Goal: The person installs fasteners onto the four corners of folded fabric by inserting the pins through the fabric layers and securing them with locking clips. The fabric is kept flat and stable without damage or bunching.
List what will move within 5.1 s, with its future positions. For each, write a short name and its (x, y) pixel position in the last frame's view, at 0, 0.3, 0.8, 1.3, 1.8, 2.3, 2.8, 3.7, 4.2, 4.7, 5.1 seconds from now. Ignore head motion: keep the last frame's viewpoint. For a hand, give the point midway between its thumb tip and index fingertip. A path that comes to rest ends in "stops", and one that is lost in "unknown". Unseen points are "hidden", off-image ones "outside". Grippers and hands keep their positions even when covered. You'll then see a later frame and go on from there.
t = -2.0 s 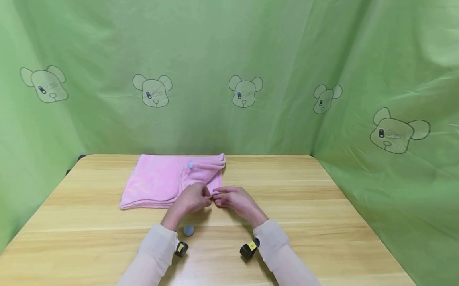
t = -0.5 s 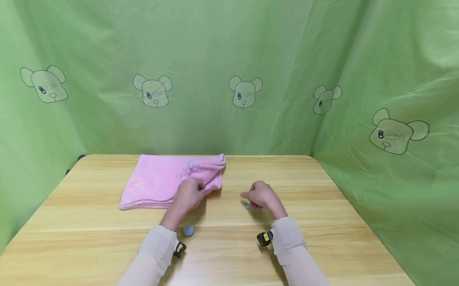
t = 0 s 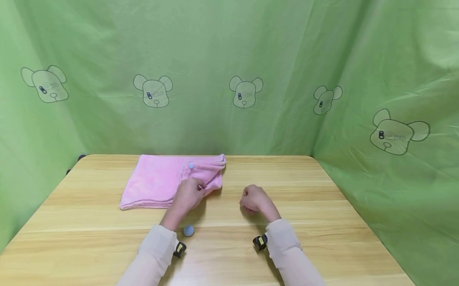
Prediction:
round blue fastener cap: (189, 230) (189, 230) (189, 230) (189, 230) (189, 230) (189, 230) (189, 230) (189, 230) (189, 231) (192, 222) (199, 211)
left hand: (220, 189) (220, 189) (221, 191) (222, 192) (221, 193) (221, 196) (221, 198) (214, 209) (205, 224) (207, 216) (222, 199)
right hand: (253, 202) (237, 198) (226, 199) (227, 198) (226, 198) (226, 194) (228, 199) stops

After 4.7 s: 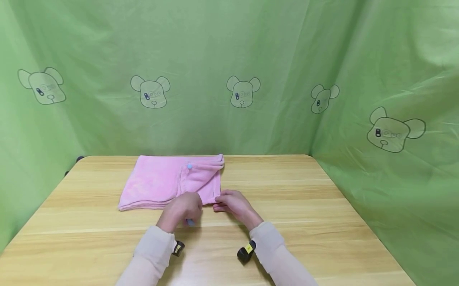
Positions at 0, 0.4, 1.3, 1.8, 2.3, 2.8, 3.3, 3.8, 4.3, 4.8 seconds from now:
round blue fastener cap: (190, 222) (197, 211) (212, 187) (211, 188) (212, 189) (214, 191) (214, 192) (214, 195) (214, 194) (211, 195)
left hand: (206, 216) (220, 199) (225, 187) (224, 186) (226, 188) (225, 188) (225, 190) (226, 193) (208, 175) (192, 172)

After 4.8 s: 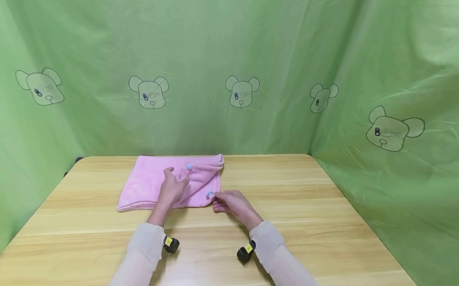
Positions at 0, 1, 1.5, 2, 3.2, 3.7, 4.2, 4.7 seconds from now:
left hand: (191, 172) (208, 188) (213, 189) (219, 188) (226, 186) (226, 189) (229, 189) unknown
right hand: (225, 196) (225, 197) (230, 190) (230, 193) (231, 190) (230, 193) (235, 184) unknown

